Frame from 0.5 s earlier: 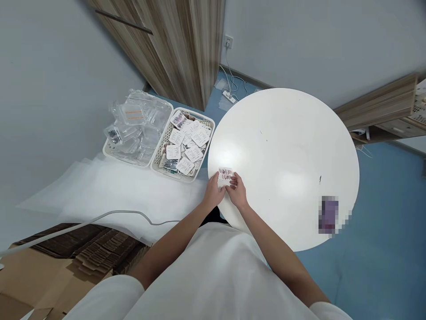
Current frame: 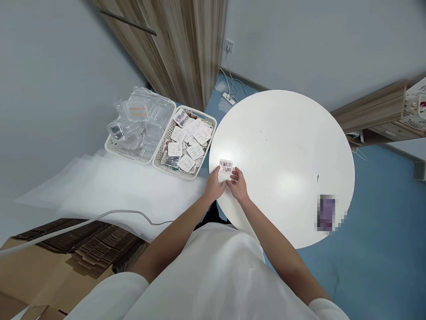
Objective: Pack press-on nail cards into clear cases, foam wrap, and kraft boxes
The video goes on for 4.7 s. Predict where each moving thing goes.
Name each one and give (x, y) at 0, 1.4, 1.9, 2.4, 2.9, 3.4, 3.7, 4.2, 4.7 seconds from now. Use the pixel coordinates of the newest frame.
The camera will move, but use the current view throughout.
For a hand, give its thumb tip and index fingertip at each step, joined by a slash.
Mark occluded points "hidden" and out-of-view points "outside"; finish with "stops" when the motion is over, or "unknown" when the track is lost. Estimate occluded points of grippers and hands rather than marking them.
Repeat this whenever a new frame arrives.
clear hinged plastic case: hidden hidden hidden (148, 132) (155, 131) (148, 139) (230, 190) (304, 232) (304, 236)
left hand: (223, 183)/(220, 167) (221, 248)/(214, 233) (178, 218)/(176, 210) (156, 144)/(146, 133) (158, 142)/(149, 131) (155, 145)/(139, 132) (225, 188)/(221, 179) (300, 241)/(291, 234) (300, 248)/(291, 237)
right hand: (228, 182)/(235, 168) (248, 229)/(244, 220) (203, 202)/(200, 193) (165, 146)/(164, 135) (160, 137)/(159, 123) (162, 140)/(162, 133) (238, 183)/(233, 171) (325, 235)/(310, 223) (318, 248)/(309, 235)

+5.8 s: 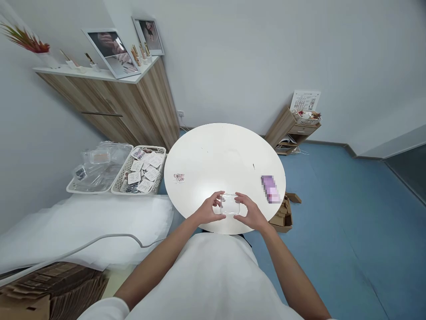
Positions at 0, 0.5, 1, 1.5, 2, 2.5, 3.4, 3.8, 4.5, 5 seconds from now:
clear hinged plastic case: (230, 204) (233, 207) (233, 212) (237, 209) (236, 214) (231, 211) (230, 203) (228, 201) (229, 196) (229, 194)
left hand: (225, 218)/(225, 193) (229, 221)/(229, 197) (230, 228)/(230, 204) (228, 217)/(226, 203) (228, 218)/(227, 213) (226, 217)/(225, 212) (224, 205)/(223, 202) (225, 207)/(219, 201) (227, 205)/(222, 199) (180, 196)/(177, 189)
right hand: (236, 218)/(234, 200) (238, 221)/(238, 203) (239, 226)/(239, 209) (242, 218)/(242, 204) (244, 203)/(241, 199) (243, 204)/(238, 202) (236, 209)/(236, 203) (236, 209)/(236, 201) (236, 205)/(236, 198) (228, 199)/(229, 191)

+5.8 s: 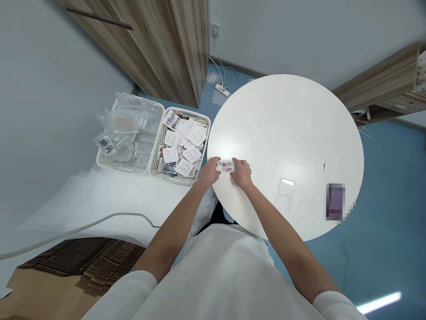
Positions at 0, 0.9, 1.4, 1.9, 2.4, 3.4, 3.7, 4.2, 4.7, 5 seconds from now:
white card of pink press-on nails: (226, 166) (265, 192) (286, 212) (283, 202) (284, 204) (309, 220) (319, 227) (325, 234) (326, 231) (324, 228)
clear hinged plastic case: (284, 202) (284, 202) (284, 202) (284, 202) (285, 203) (311, 220) (321, 226) (327, 234) (327, 232) (325, 229)
left hand: (219, 172)/(221, 160) (253, 200)/(259, 183) (278, 218)/(283, 203) (275, 209)/(280, 194) (275, 211)/(273, 192) (301, 224)/(292, 209) (312, 234)/(302, 216) (312, 227)/(309, 221) (315, 232)/(305, 218) (320, 236)/(305, 215)
right hand: (233, 173)/(233, 160) (268, 200)/(273, 183) (287, 219)/(291, 204) (285, 210)/(287, 196) (289, 213)/(292, 197) (324, 224)/(317, 209) (336, 219)/(325, 209) (343, 231)/(336, 223) (345, 233)/(334, 218) (338, 236)/(325, 219)

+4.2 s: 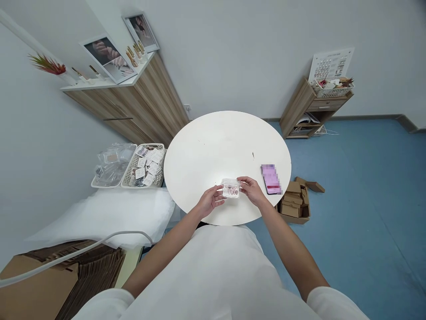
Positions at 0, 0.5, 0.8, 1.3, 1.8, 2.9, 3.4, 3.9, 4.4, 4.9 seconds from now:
white card of pink press-on nails: (230, 190) (232, 188) (230, 187) (229, 189) (213, 187) (176, 176) (174, 171) (173, 167) stops
clear hinged plastic case: (230, 189) (232, 188) (231, 186) (229, 188) (213, 186) (175, 174) (173, 170) (173, 167) stops
left hand: (217, 186)/(224, 187) (223, 191)/(224, 187) (224, 191)/(222, 184) (222, 197)/(221, 195) (206, 194)/(205, 194) (172, 180)/(171, 175) (171, 179)/(168, 174) (172, 180)/(167, 172) (175, 195)/(174, 188) (175, 222)/(175, 217)
right hand: (241, 183)/(239, 180) (242, 184)/(239, 178) (240, 189)/(239, 184) (235, 192)/(236, 186) (219, 199)/(220, 179) (175, 183)/(178, 172) (170, 177)/(179, 169) (170, 178)/(179, 167) (177, 196)/(183, 187) (177, 214)/(177, 209)

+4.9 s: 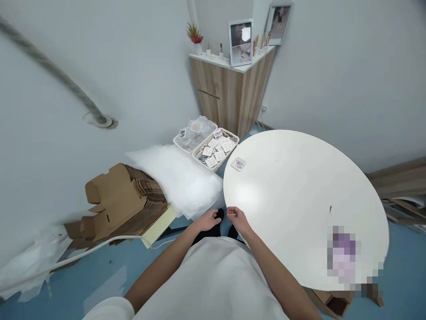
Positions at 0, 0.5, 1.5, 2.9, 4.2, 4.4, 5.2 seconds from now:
white foam wrap sheet: hidden hidden (197, 177) (207, 175) (282, 211) stops
left hand: (221, 218)/(219, 211) (202, 209)/(200, 204) (190, 188)/(189, 178) (209, 190)/(197, 187) (261, 226)/(265, 214) (261, 226)/(264, 215) (236, 174)/(233, 164)
right hand: (228, 214)/(228, 207) (215, 203)/(214, 199) (191, 185)/(192, 178) (225, 181)/(222, 177) (280, 241)/(284, 229) (282, 241)/(286, 230) (253, 190)/(257, 184)

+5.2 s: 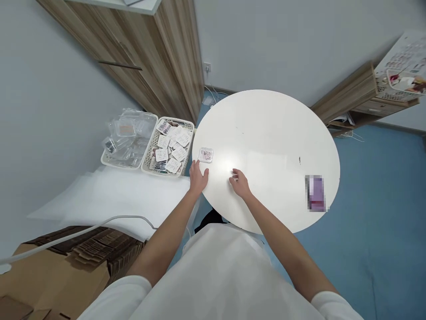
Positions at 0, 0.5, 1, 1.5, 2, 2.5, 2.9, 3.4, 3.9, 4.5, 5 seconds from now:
white card of pink press-on nails: (206, 156) (206, 155) (247, 177) (264, 195) (264, 202) (264, 202) (264, 202) (264, 202) (263, 206) hidden hidden
clear hinged plastic case: (206, 156) (207, 155) (247, 177) (265, 196) (265, 202) (265, 202) (265, 202) (265, 202) (264, 206) (257, 223) hidden
white foam wrap sheet: (268, 180) (268, 180) (268, 180) (268, 180) (268, 180) (263, 190) (266, 196) (264, 190) (265, 191) (262, 203) (264, 199)
left hand: (207, 170)/(200, 160) (202, 163)/(201, 156) (237, 184)/(238, 176) (256, 200)/(257, 195) (253, 217)/(254, 209) (255, 221)/(253, 218) (252, 221)/(251, 221) (250, 205)/(250, 200) (253, 214)/(261, 212) (251, 229)/(255, 223) (259, 214)/(260, 208)
right hand: (232, 179)/(233, 169) (213, 168)/(213, 158) (257, 190)/(253, 180) (275, 207)/(269, 199) (267, 218)/(266, 213) (268, 216)/(265, 217) (268, 230)/(269, 224) (275, 211)/(273, 212) (272, 216)/(267, 212) (260, 230)/(260, 220) (266, 215)/(264, 213)

